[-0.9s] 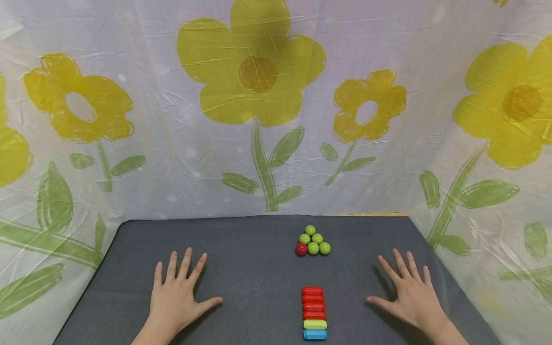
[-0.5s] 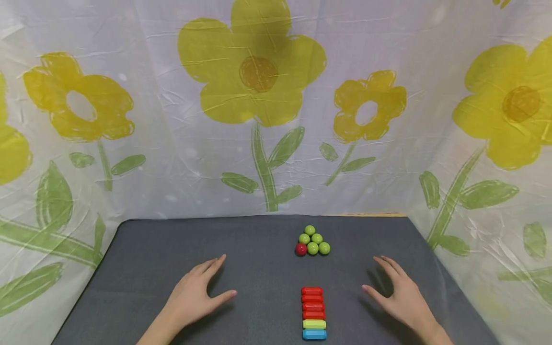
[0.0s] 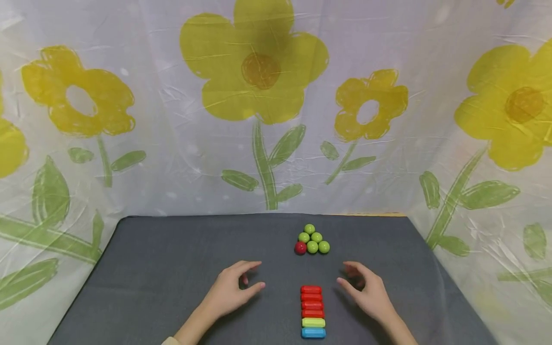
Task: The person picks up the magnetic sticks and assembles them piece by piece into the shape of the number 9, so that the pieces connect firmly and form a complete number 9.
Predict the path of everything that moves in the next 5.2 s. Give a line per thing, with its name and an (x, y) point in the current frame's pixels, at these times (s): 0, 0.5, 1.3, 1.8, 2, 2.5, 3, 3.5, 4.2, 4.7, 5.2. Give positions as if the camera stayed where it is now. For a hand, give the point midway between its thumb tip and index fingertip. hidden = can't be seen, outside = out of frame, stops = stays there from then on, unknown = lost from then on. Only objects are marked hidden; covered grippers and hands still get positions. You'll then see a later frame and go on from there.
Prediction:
red magnetic stick: (310, 289) (310, 289) (311, 290) (311, 291) (311, 291) (310, 285) (305, 268) stops
left hand: (258, 271) (293, 273) (298, 286) (299, 288) (298, 288) (298, 281) (294, 265) stops
right hand: (331, 269) (313, 281) (312, 287) (311, 288) (311, 288) (310, 282) (305, 266) (305, 267) (318, 247) stops

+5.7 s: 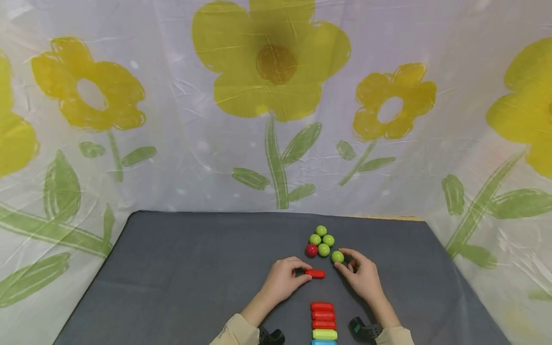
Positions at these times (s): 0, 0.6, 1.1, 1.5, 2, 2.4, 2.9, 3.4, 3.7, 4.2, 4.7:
green magnetic ball: (337, 257) (331, 269) stops
red magnetic ball: (311, 250) (311, 250) (311, 250) (311, 250) (311, 250) (311, 250) (312, 251) (311, 250) (310, 250) (303, 255) (295, 266)
left hand: (306, 270) (305, 268) (305, 268) (305, 267) (302, 262) (297, 249) (303, 246) (305, 248) (304, 248) (296, 253) (290, 263)
right hand: (328, 256) (322, 268) stops

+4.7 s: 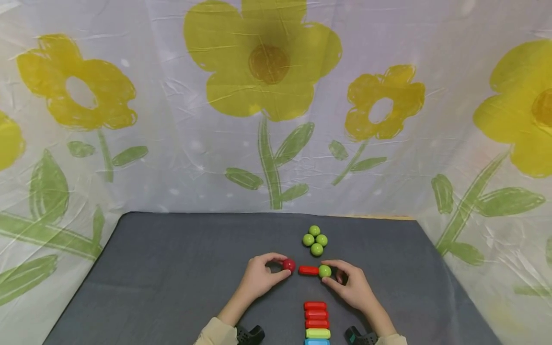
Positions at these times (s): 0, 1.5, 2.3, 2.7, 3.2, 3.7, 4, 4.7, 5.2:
left hand: (283, 263) (286, 268) (285, 263) (299, 276) (308, 294) (309, 300) (309, 303) (309, 302) (302, 293)

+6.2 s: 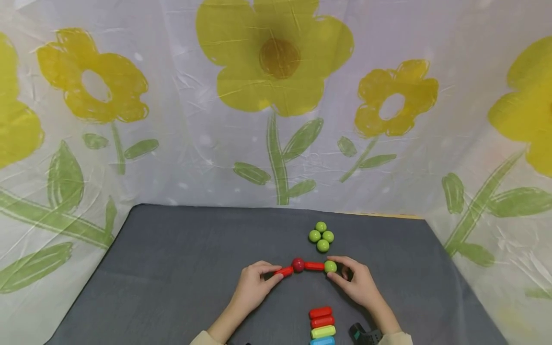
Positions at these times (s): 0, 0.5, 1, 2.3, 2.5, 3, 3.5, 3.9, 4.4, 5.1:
red magnetic stick: (285, 273) (285, 274) (285, 278) (296, 283) stops
left hand: (277, 270) (279, 274) (278, 279) (288, 272) (292, 273) stops
right hand: (320, 264) (319, 265) (319, 265) (318, 265) (318, 265) (318, 265) (318, 265) (318, 265) (320, 262) (315, 241)

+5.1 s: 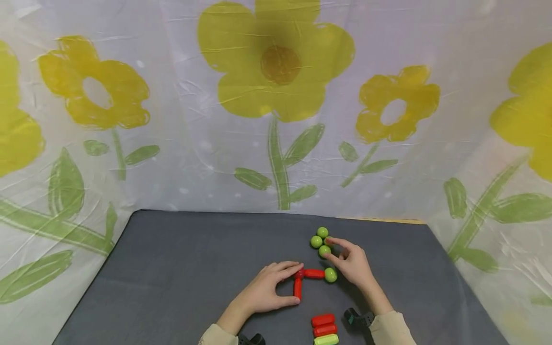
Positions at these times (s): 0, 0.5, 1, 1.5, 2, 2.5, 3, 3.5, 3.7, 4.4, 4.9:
green magnetic ball: (324, 252) (325, 253) (327, 254) (313, 290) (308, 302) (306, 305) (305, 309) (300, 309) (300, 308) (297, 304) (298, 300)
left hand: (296, 278) (296, 279) (296, 278) (295, 277) (293, 270) (294, 267) (293, 266) (293, 267) (292, 266) (294, 280) (294, 277)
right hand: (317, 246) (314, 251) (317, 251) (306, 286) (300, 297) (299, 300) (298, 304) (294, 306) (294, 305) (294, 300) (295, 297)

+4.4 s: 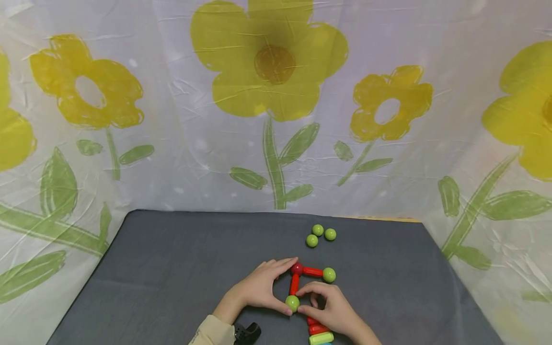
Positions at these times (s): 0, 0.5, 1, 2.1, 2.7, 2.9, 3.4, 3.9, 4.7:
red magnetic stick: (313, 272) (308, 265) (307, 263) stops
green magnetic ball: (329, 275) (324, 265) (323, 262) stops
red magnetic stick: (315, 321) (315, 321) (315, 321) (318, 319) (319, 315) (319, 315) (319, 313) (316, 286) (315, 293)
right hand: (290, 299) (291, 296) (297, 289) (314, 305) (316, 309) (316, 310) (316, 307) (315, 284) (311, 290)

